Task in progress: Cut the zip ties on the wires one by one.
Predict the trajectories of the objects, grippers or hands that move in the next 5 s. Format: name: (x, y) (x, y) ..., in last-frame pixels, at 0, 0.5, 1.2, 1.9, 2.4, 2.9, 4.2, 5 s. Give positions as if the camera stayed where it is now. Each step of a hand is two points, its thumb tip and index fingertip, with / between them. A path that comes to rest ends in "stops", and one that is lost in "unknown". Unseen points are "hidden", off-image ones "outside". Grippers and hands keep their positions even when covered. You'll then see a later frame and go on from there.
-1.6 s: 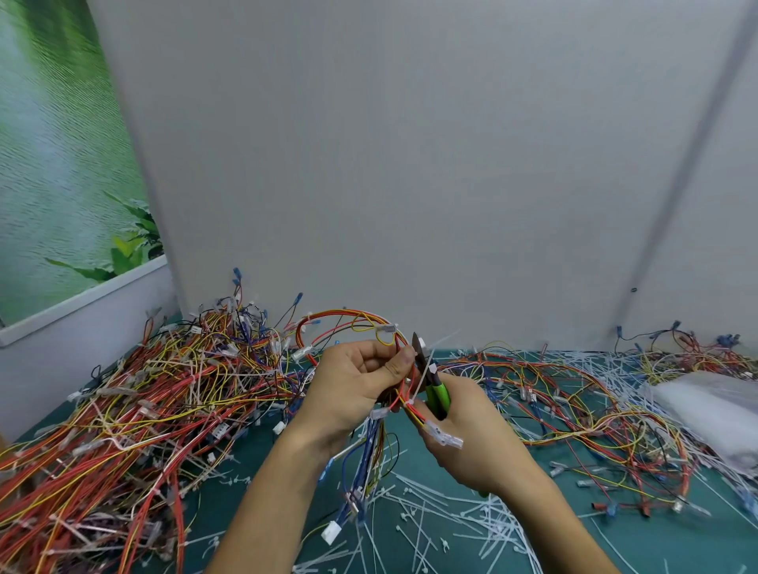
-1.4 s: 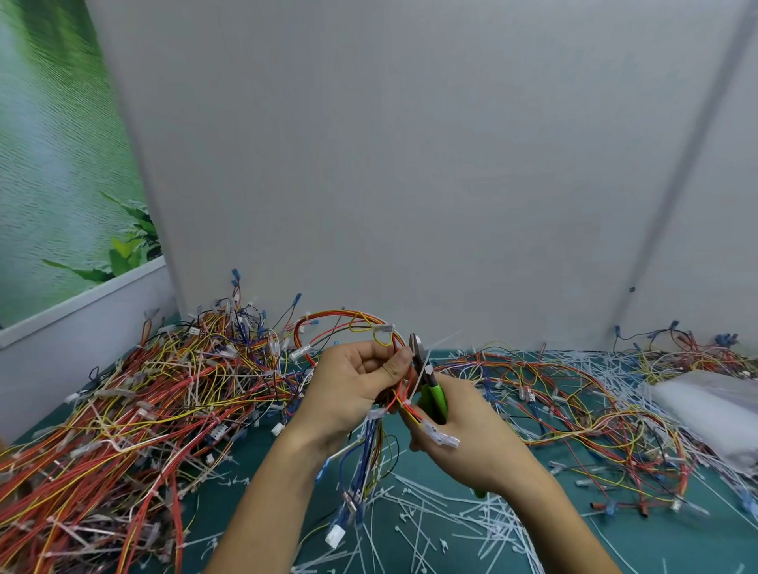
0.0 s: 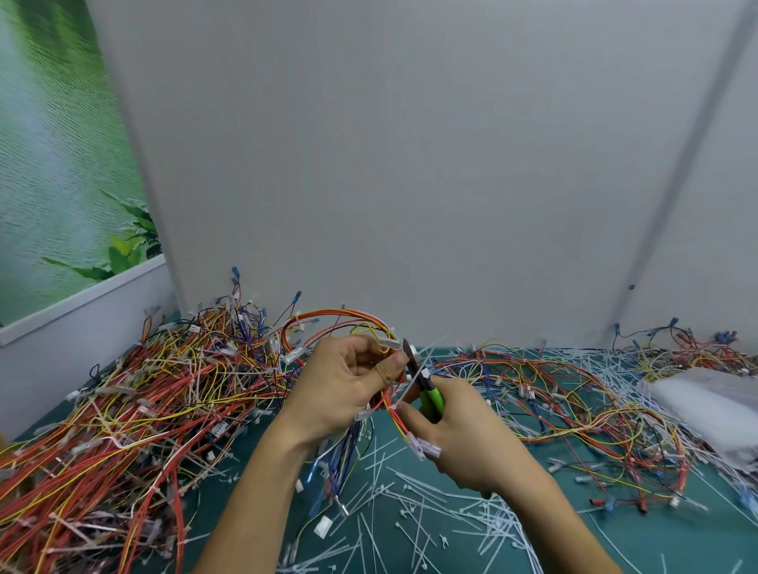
green-handled wire cutters: (431, 394) (434, 392) (436, 381) (438, 384) (438, 388) (438, 389) (446, 390) (476, 356)
multicolored wire harness: (372, 388) (374, 387) (385, 382) (382, 385) (382, 386) (382, 387) (377, 384) (408, 379)
left hand: (404, 354)/(407, 359) (403, 354)/(405, 353) (411, 343)/(415, 353) (411, 348)/(415, 355) (411, 349)/(418, 355) (412, 350)/(418, 357) (410, 346)/(409, 359) (404, 337)/(396, 353)
right hand: (394, 399)/(410, 419) (391, 402)/(403, 418) (406, 385)/(429, 409) (404, 390)/(431, 419) (404, 388)/(437, 416) (405, 393)/(434, 423) (395, 389)/(417, 414) (425, 348)/(433, 385)

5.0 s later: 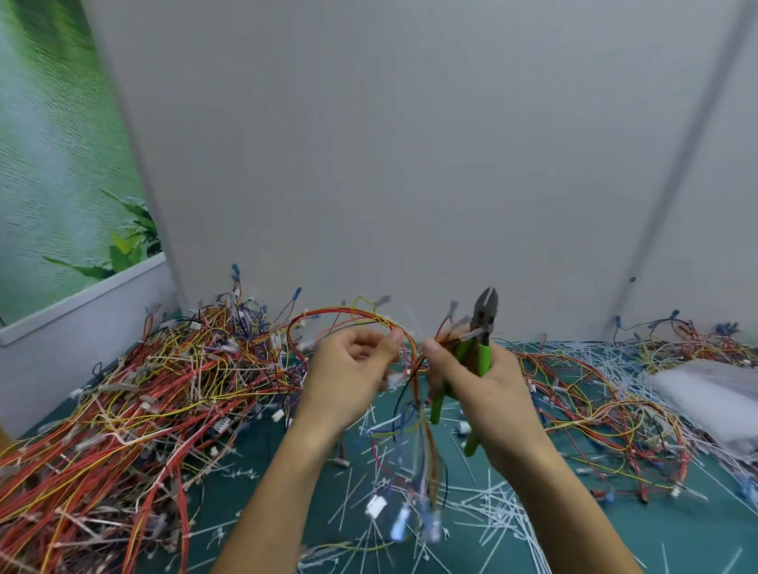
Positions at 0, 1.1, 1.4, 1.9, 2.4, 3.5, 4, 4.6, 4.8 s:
green-handled wire cutters: (476, 349) (480, 344) (476, 348) (476, 346) (480, 347) (501, 340) (437, 384) stops
multicolored wire harness: (409, 373) (419, 366) (420, 369) (426, 370) (425, 370) (390, 354) stops
left hand: (403, 331)/(396, 347) (425, 350)/(429, 330) (423, 357)/(430, 349) (434, 356)/(430, 357) (432, 358)/(428, 358) (384, 320)/(394, 331) (386, 322)/(393, 324) (386, 325)/(393, 338) (393, 322)/(397, 340)
right hand: (425, 341)/(433, 378) (435, 346)/(426, 345) (428, 340)/(429, 352) (438, 339)/(436, 353) (443, 340)/(445, 349) (479, 330)/(467, 324) (421, 386)/(380, 388) (421, 389)/(387, 386) (423, 391)/(389, 388)

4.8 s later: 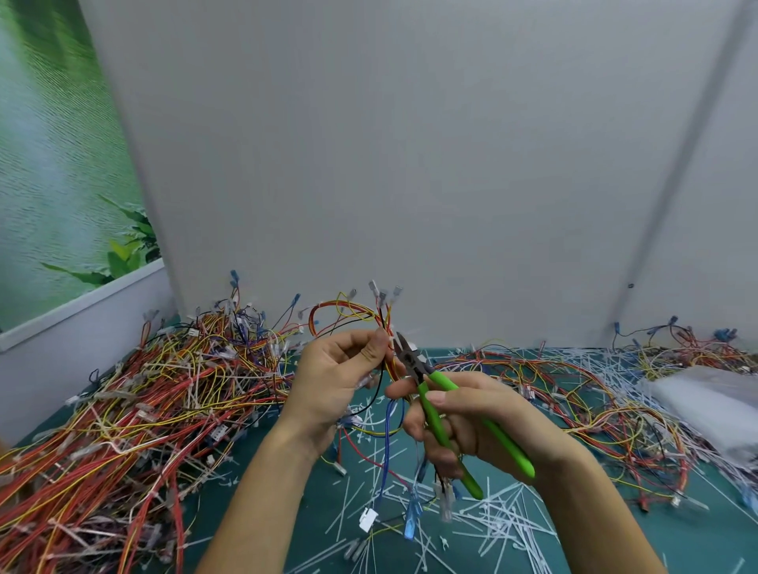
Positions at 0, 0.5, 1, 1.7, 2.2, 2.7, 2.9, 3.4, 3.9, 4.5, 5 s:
left hand: (390, 329)/(395, 348) (398, 337)/(399, 353) (397, 343)/(405, 358) (395, 339)/(402, 352) (396, 337)/(405, 345) (400, 340)/(403, 349) stops
right hand: (421, 400)/(387, 396) (413, 408)/(387, 396) (411, 408)/(390, 403) (403, 403)/(387, 391) (403, 406)/(387, 394) (407, 407)/(388, 392) (410, 405)/(392, 392) (405, 380)/(390, 390) (396, 384)/(414, 405) (393, 394)/(409, 408) (399, 389)/(414, 406)

